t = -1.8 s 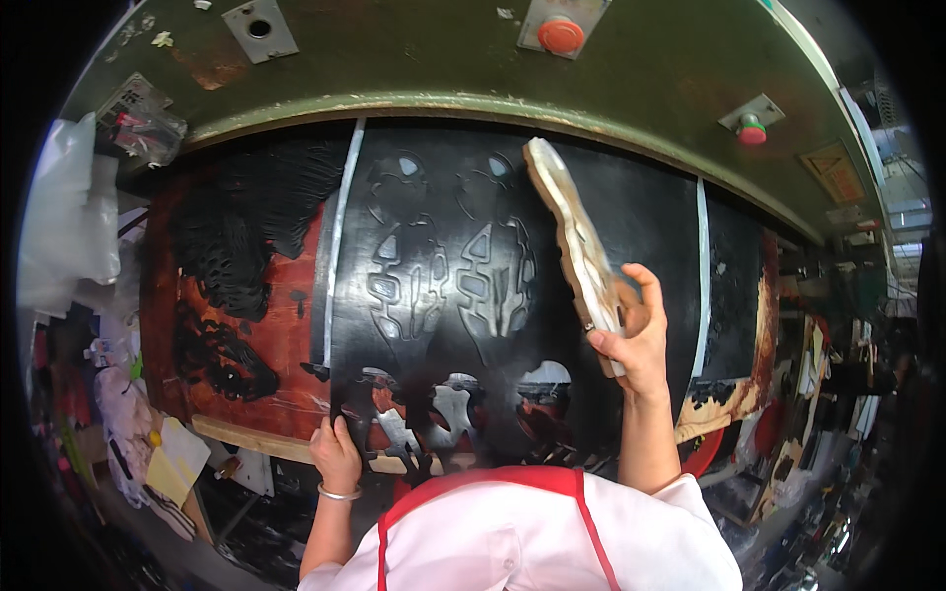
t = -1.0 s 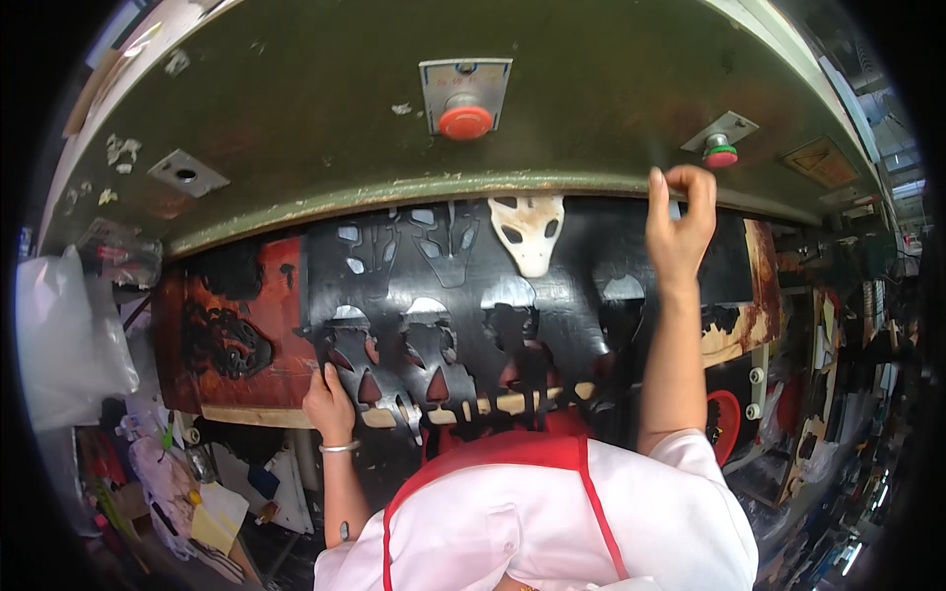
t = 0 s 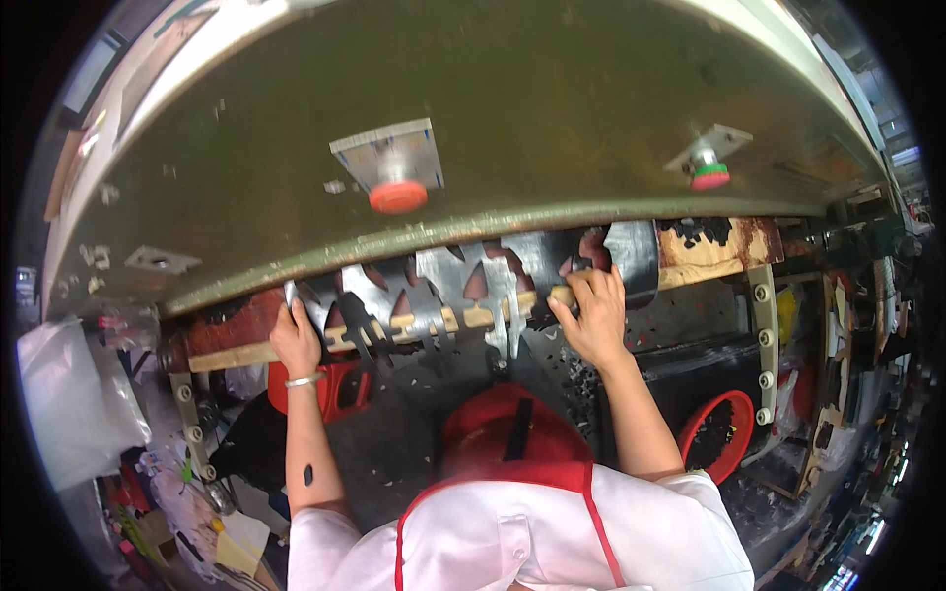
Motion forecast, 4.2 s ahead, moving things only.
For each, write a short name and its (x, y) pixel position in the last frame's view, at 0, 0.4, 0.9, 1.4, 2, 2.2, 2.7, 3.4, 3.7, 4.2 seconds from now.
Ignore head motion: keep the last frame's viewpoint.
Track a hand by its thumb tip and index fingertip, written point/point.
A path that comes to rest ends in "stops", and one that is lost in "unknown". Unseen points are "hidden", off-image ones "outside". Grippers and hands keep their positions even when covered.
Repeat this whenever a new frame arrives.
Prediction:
cream sole-shaped cutting die: (501, 261) (501, 261) (519, 340) (750, 406) (714, 402) (613, 356) (737, 423) stops
large black rubber sheet: (473, 281) (478, 315) (482, 352) (499, 367) (495, 359) (492, 363) (462, 326) (465, 301) (474, 291) (471, 313)
red-brown wooden sliding board: (244, 337) (250, 371) (268, 430) (271, 444) (262, 438) (267, 437) (247, 393) (234, 335) (233, 340) (242, 375)
left hand: (296, 298)/(298, 310) (317, 382)/(320, 386) (349, 486)/(356, 485) (342, 493)/(350, 496) (339, 490)/(348, 493) (341, 491)/(351, 493) (329, 429)/(334, 437) (296, 314)/(301, 331) (292, 308)/(298, 323) (310, 401)/(315, 408)
right hand: (555, 302)/(570, 278) (587, 349)/(610, 312) (520, 406)/(545, 348) (766, 454)/(746, 407) (691, 465)/(711, 415) (587, 429)/(646, 390) (624, 252)/(671, 233) (645, 214)/(646, 237) (553, 298)/(568, 276) (613, 389)/(630, 370)

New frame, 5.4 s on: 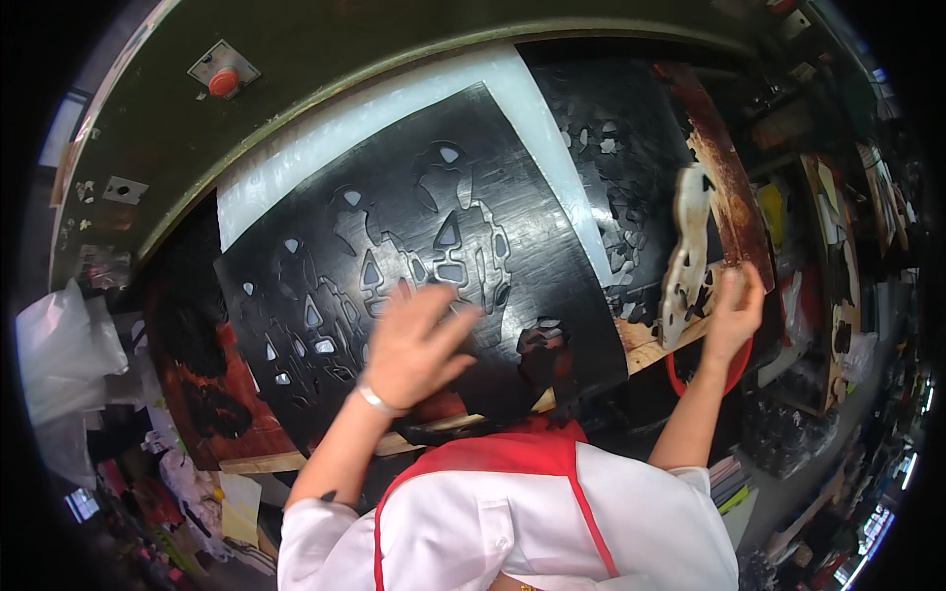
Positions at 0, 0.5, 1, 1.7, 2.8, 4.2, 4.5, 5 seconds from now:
large black rubber sheet: (421, 273) (450, 282) (448, 301) (434, 307) (403, 327) (405, 327) (394, 333) (379, 344)
bunch of black rubber sole cutouts: hidden (483, 266) (308, 167) (227, 230) (112, 189) (253, 309) (101, 270) (299, 374)
left hand: (448, 363)/(458, 317) (447, 278)/(468, 286) (244, 166)/(261, 172) (146, 215)/(159, 198) (65, 161)/(79, 154) (183, 295)/(208, 286) unknown
right hand: (727, 271)/(743, 262) (442, 336)/(467, 330) (510, 306)/(513, 323) (623, 348)/(630, 364) (474, 373)/(488, 361) (390, 368)/(403, 380) (374, 396)/(394, 394) (369, 429)/(379, 432)

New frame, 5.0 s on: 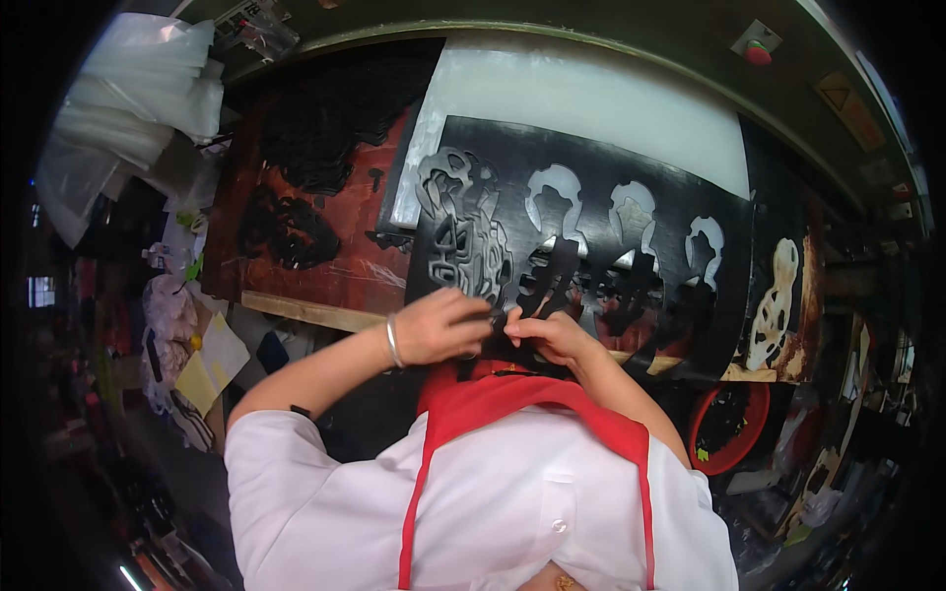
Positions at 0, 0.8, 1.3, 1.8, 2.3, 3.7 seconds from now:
bunch of black rubber sole cutouts: (466, 236) (454, 217) (479, 216) (425, 182) (463, 205) (187, 216)
left hand: (478, 346)/(489, 323) (418, 206)/(440, 199) (492, 254)/(505, 251) (367, 129)/(388, 130) (472, 224)/(483, 222) (146, 168)/(148, 154)
right hand: (504, 330)/(510, 338) (504, 308)/(523, 308) (505, 263)/(519, 275) (520, 279)/(532, 293) (492, 259)/(513, 275) (551, 299)/(562, 304)

